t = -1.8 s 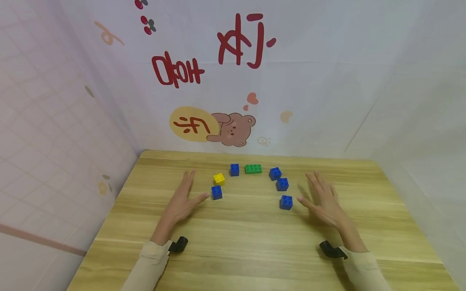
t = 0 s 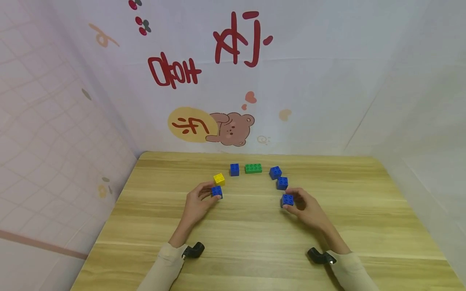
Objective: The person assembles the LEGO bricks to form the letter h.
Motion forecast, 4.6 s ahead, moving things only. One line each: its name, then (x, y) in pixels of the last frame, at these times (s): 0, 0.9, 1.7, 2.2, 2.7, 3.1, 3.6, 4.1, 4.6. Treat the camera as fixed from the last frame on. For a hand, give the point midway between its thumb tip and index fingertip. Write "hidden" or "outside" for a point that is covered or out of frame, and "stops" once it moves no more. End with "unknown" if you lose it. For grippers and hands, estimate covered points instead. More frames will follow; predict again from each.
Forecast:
blue square LEGO brick: (217, 192) (218, 193) (223, 194) (230, 194) (234, 194) (238, 194) stops
blue square LEGO brick: (288, 200) (286, 200) (284, 199) (282, 198) (280, 198) (278, 197) (277, 195) (276, 193) (275, 190)
left hand: (215, 191) (218, 193) (223, 195) (230, 195) (236, 195) (239, 195) stops
right hand: (286, 200) (285, 202) (282, 201) (280, 200) (278, 200) (276, 198) (275, 196) (274, 195) (273, 191)

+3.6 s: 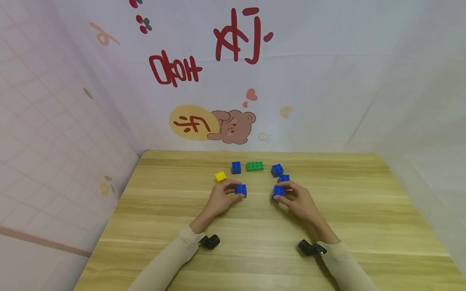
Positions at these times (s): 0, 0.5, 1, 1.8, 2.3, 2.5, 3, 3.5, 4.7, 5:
blue square LEGO brick: (241, 191) (242, 191) (243, 192) (249, 191) (252, 191) (252, 191) (255, 190) (257, 191) (260, 196) (260, 196)
blue square LEGO brick: (279, 192) (277, 190) (277, 187) (274, 185) (269, 184) (267, 183) (263, 183) stops
left hand: (242, 191) (243, 193) (244, 193) (250, 192) (253, 192) (254, 191) (257, 191) stops
right hand: (277, 194) (275, 192) (275, 189) (272, 186) (267, 185) (265, 183) (260, 184) (259, 184) stops

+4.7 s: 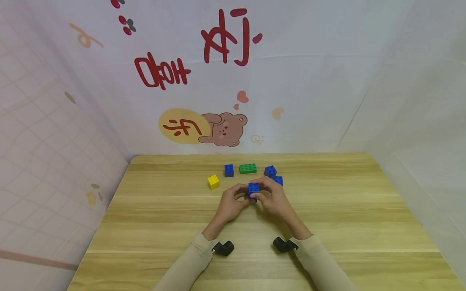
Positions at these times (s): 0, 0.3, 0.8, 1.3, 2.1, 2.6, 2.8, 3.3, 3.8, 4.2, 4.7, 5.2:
left hand: (253, 195) (253, 195) (253, 196) (252, 193) (245, 188) (235, 183) (227, 181) (215, 181) (214, 181) (215, 181) (216, 183) (217, 186)
right hand: (251, 191) (250, 190) (250, 190) (251, 188) (260, 181) (268, 179) (271, 178) (275, 178) (277, 181) (276, 182) (276, 183) (275, 186)

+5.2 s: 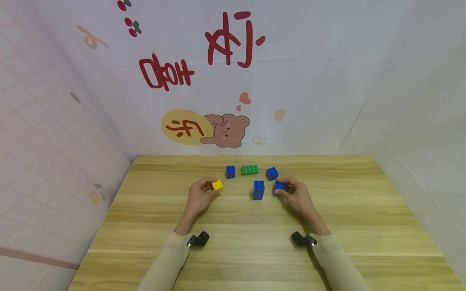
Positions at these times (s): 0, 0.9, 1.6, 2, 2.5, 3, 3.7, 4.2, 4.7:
yellow square LEGO brick: (217, 186) (221, 190) (224, 196) (226, 198) (227, 199) (232, 204) (239, 205) stops
blue square LEGO brick: (279, 187) (277, 192) (274, 195) (272, 198) (270, 201) (267, 203) (257, 209) (253, 208) (252, 202)
left hand: (219, 187) (221, 192) (225, 198) (228, 200) (229, 201) (235, 205) (242, 207) stops
right hand: (277, 187) (275, 192) (271, 196) (270, 199) (267, 202) (264, 204) (253, 210) (250, 210) (248, 205)

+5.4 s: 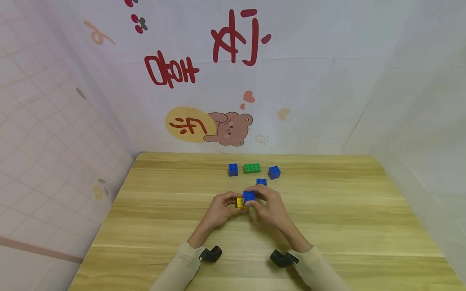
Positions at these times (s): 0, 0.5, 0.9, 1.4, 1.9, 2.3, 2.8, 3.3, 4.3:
right hand: (245, 199) (240, 200) (238, 201) (239, 201) (239, 200) (238, 201) (238, 201) (241, 204) (263, 183)

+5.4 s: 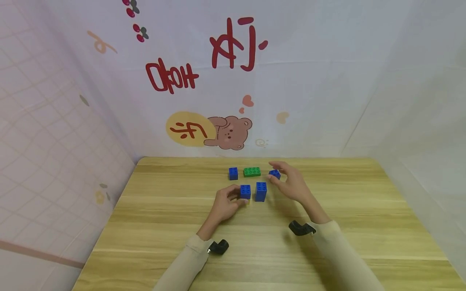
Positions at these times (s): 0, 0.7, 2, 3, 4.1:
right hand: (269, 170) (265, 165) (255, 173) (259, 167) (264, 172)

